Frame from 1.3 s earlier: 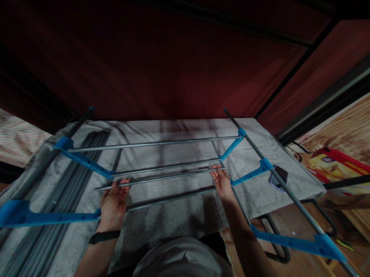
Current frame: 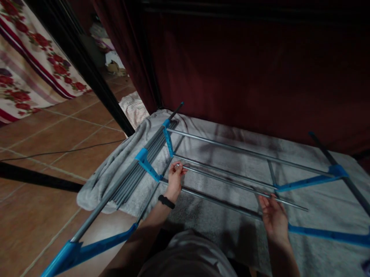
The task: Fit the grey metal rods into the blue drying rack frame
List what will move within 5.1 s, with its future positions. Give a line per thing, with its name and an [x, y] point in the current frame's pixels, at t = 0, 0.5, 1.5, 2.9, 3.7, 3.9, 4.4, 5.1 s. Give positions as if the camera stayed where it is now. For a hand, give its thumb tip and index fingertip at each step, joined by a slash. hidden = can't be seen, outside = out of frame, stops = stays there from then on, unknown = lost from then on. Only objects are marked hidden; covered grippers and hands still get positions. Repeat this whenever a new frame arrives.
grey metal rod: [229, 183] [242, 188] [245, 192] [244, 191] [231, 182] [223, 180] [216, 175] [215, 175]
left hand: [184, 163]/[182, 164] [194, 176]/[198, 173] [195, 182]/[201, 177] [193, 179]/[199, 175] [188, 166]/[186, 165] [181, 163]/[180, 163] [186, 165]/[182, 166] [183, 165]/[181, 164]
right hand: [271, 197]/[274, 201] [273, 197]/[273, 199] [270, 198]/[273, 199] [269, 198]/[271, 197] [263, 191]/[263, 190] [267, 192]/[268, 192] [264, 191]/[266, 191] [272, 192]/[272, 194]

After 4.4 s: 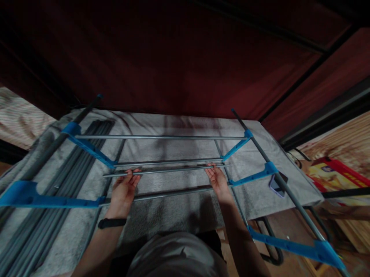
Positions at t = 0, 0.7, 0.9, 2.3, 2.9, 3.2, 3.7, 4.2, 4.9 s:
grey metal rod: [171, 170] [170, 171] [170, 171] [178, 173] [179, 173] [177, 174] stops
left hand: [134, 173]/[128, 177] [131, 174]/[127, 175] [133, 173]/[127, 176] [131, 170]/[129, 176] [133, 170]/[130, 176] [133, 172]/[129, 176] [130, 173]/[129, 174] [127, 173]/[126, 174] [114, 178]/[123, 175]
right hand: [213, 167]/[215, 167] [219, 166]/[219, 167] [218, 166]/[219, 168] [220, 169]/[221, 171] [220, 171]/[221, 171] [218, 169]/[220, 170] [220, 168]/[221, 169] [222, 168]/[222, 168] [231, 167]/[225, 168]

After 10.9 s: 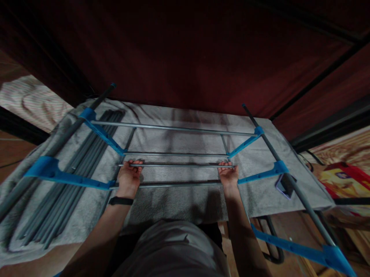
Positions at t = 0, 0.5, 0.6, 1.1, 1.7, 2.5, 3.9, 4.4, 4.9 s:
left hand: [127, 164]/[131, 163] [128, 164]/[131, 163] [127, 164]/[131, 163] [128, 164]/[131, 163] [128, 163]/[132, 162] [130, 163]/[132, 162] [140, 161]/[141, 159] [143, 161]/[140, 161] [143, 160]/[139, 163]
right hand: [237, 167]/[231, 165] [237, 166]/[231, 166] [237, 166]/[231, 166] [237, 166]/[231, 165] [237, 167]/[231, 165] [236, 165]/[230, 164] [218, 160]/[220, 160] [219, 158]/[221, 163] [219, 160]/[221, 160]

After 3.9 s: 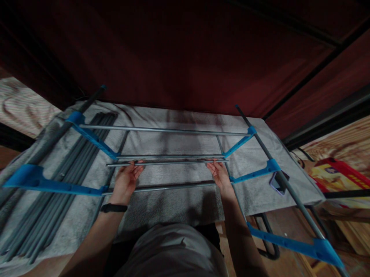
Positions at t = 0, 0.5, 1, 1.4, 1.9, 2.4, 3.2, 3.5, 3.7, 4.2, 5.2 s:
grey metal rod: [172, 163] [172, 163] [171, 163] [172, 163] [173, 164] [173, 164] [174, 163] [178, 163] [178, 164] [178, 164] [142, 154]
left hand: [134, 165]/[135, 163] [137, 165]/[133, 165] [137, 164]/[133, 167] [136, 164]/[133, 166] [130, 165]/[133, 163] [125, 166]/[129, 164] [132, 161]/[133, 163] [136, 162]/[135, 166] [134, 162]/[134, 167] [133, 162]/[133, 166] [169, 160]/[176, 157]
right hand: [213, 161]/[215, 161] [214, 159]/[216, 164] [214, 161]/[216, 161] [216, 159]/[217, 162] [216, 161]/[219, 162] [218, 161]/[219, 161] [218, 162]/[219, 162] [219, 162]/[220, 163] [220, 161]/[221, 163] [220, 162]/[220, 163] [212, 161]/[208, 165]

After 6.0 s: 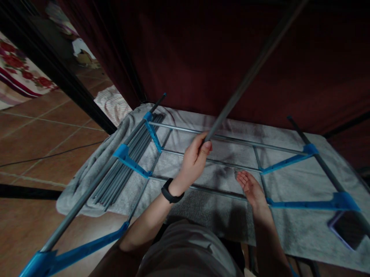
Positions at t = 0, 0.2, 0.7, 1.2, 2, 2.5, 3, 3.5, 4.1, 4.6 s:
grey metal rod: [243, 86] [267, 117] [254, 161] [210, 170] [202, 171] stops
left hand: [209, 144]/[213, 134] [217, 157]/[220, 151] [212, 166]/[216, 162] [197, 172]/[200, 168] [190, 172]/[194, 170] [183, 168]/[185, 168] stops
right hand: [246, 173]/[245, 173] [246, 173]/[246, 173] [246, 174]/[245, 173] [246, 175]/[247, 175] [253, 173]/[255, 174] stops

